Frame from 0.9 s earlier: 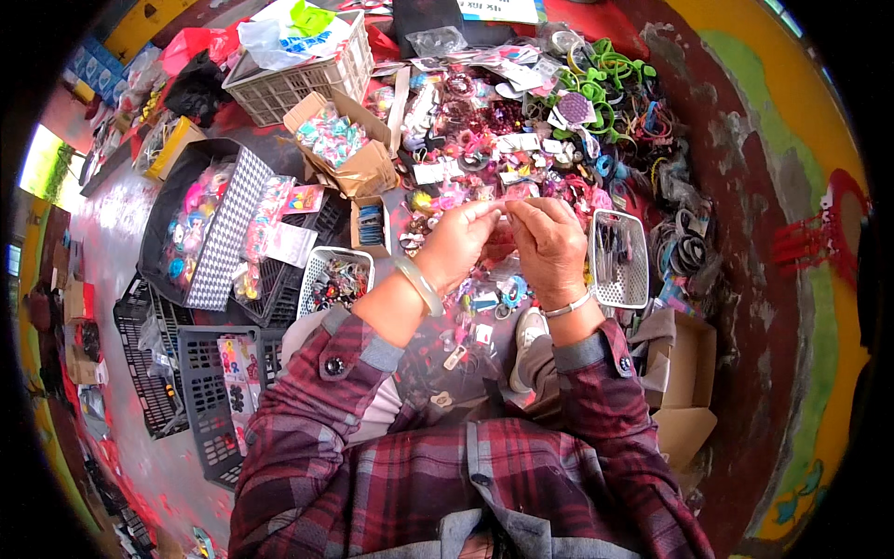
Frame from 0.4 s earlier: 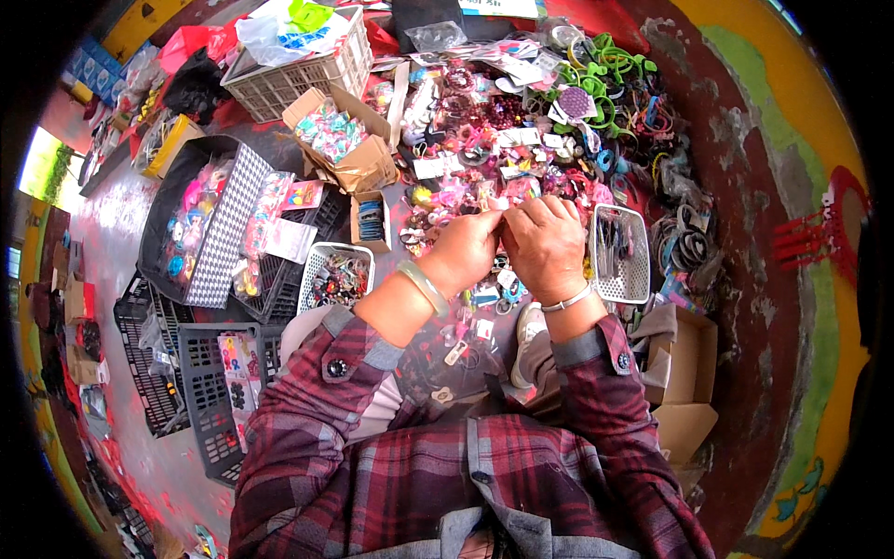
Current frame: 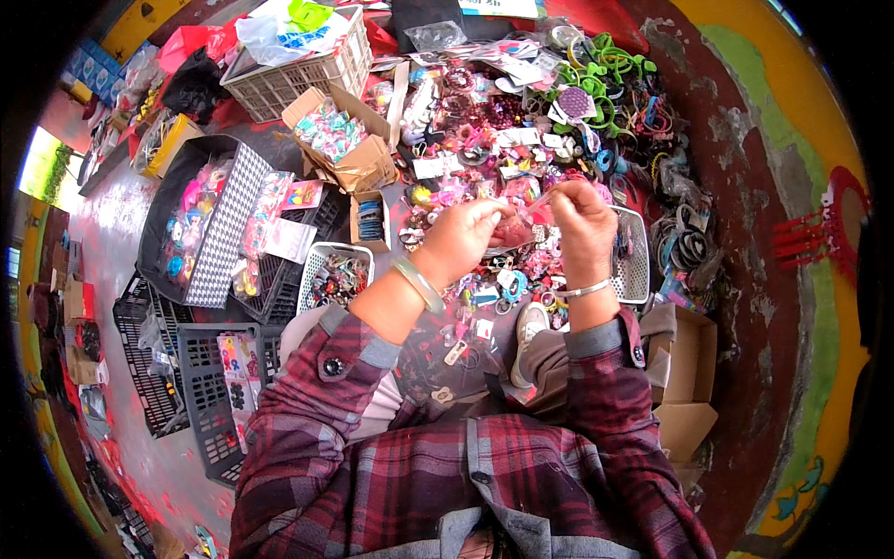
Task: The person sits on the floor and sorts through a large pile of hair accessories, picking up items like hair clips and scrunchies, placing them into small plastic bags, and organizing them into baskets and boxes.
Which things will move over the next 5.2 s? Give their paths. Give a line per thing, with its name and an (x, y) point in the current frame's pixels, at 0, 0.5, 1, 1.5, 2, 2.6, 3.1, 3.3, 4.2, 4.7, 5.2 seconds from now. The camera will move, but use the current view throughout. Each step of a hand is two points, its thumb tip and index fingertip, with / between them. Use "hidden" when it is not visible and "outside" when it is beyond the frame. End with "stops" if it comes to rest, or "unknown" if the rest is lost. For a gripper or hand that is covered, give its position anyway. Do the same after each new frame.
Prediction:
clear plastic bag of pink hair ties: (511, 228) (469, 199) (478, 207) (507, 225) (508, 236) (512, 240) (509, 237) (509, 227) (511, 246) (516, 241) (521, 231)
left hand: (497, 216)/(511, 211) (436, 174)/(451, 173) (446, 177)/(460, 175) (480, 195)/(497, 194) (488, 203)/(501, 199) (473, 196)/(489, 194) (490, 196)/(495, 183) (486, 195)/(488, 176) (508, 233)/(503, 219) (500, 217)/(492, 214) (458, 169)/(462, 187)
right hand: (556, 195)/(556, 193) (565, 230)/(553, 223) (532, 223)/(531, 208) (536, 206)/(528, 197) (536, 205)/(528, 198) (551, 207)/(542, 208) (558, 208)/(546, 206) (571, 190)/(558, 184) (515, 227)/(515, 221) (544, 211)/(537, 213) (564, 199)/(556, 199)

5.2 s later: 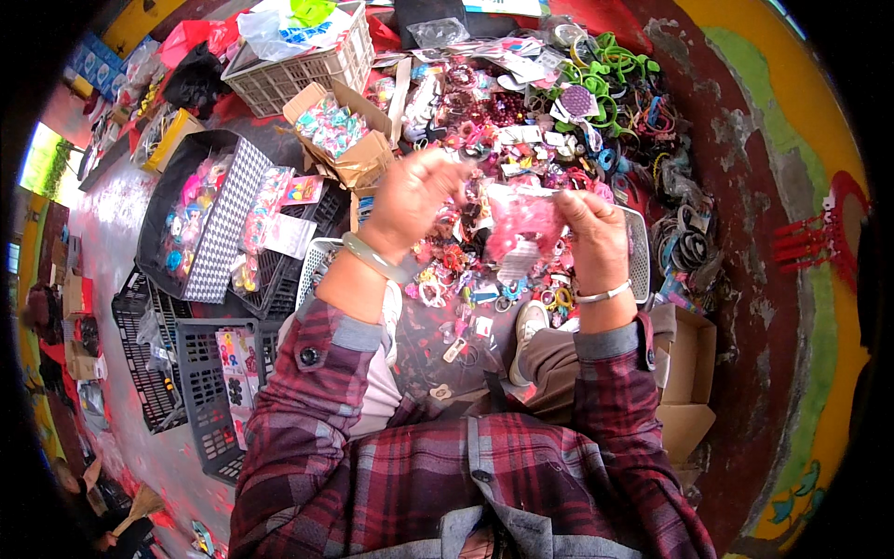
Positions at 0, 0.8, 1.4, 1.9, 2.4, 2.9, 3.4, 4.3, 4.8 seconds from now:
clear plastic bag of pink hair ties: (522, 229) (513, 228) (464, 186) (474, 169) (514, 171) (492, 194) (447, 170) (434, 167) (432, 164)
left hand: (460, 166)/(463, 184) (497, 189)/(498, 202) (420, 142)/(429, 151) (414, 144)/(428, 148) (438, 147)/(456, 154) (453, 162)/(467, 156) (402, 140)/(412, 140) (388, 140)/(395, 137) (391, 137)/(401, 139)
right hand: (566, 197)/(558, 197) (557, 198)/(548, 199) (544, 215)/(534, 208) (550, 187)/(513, 192) (558, 192)/(547, 195) (541, 206)/(535, 204) (551, 203)/(545, 173) (545, 267)/(527, 225) (557, 202)/(547, 197)

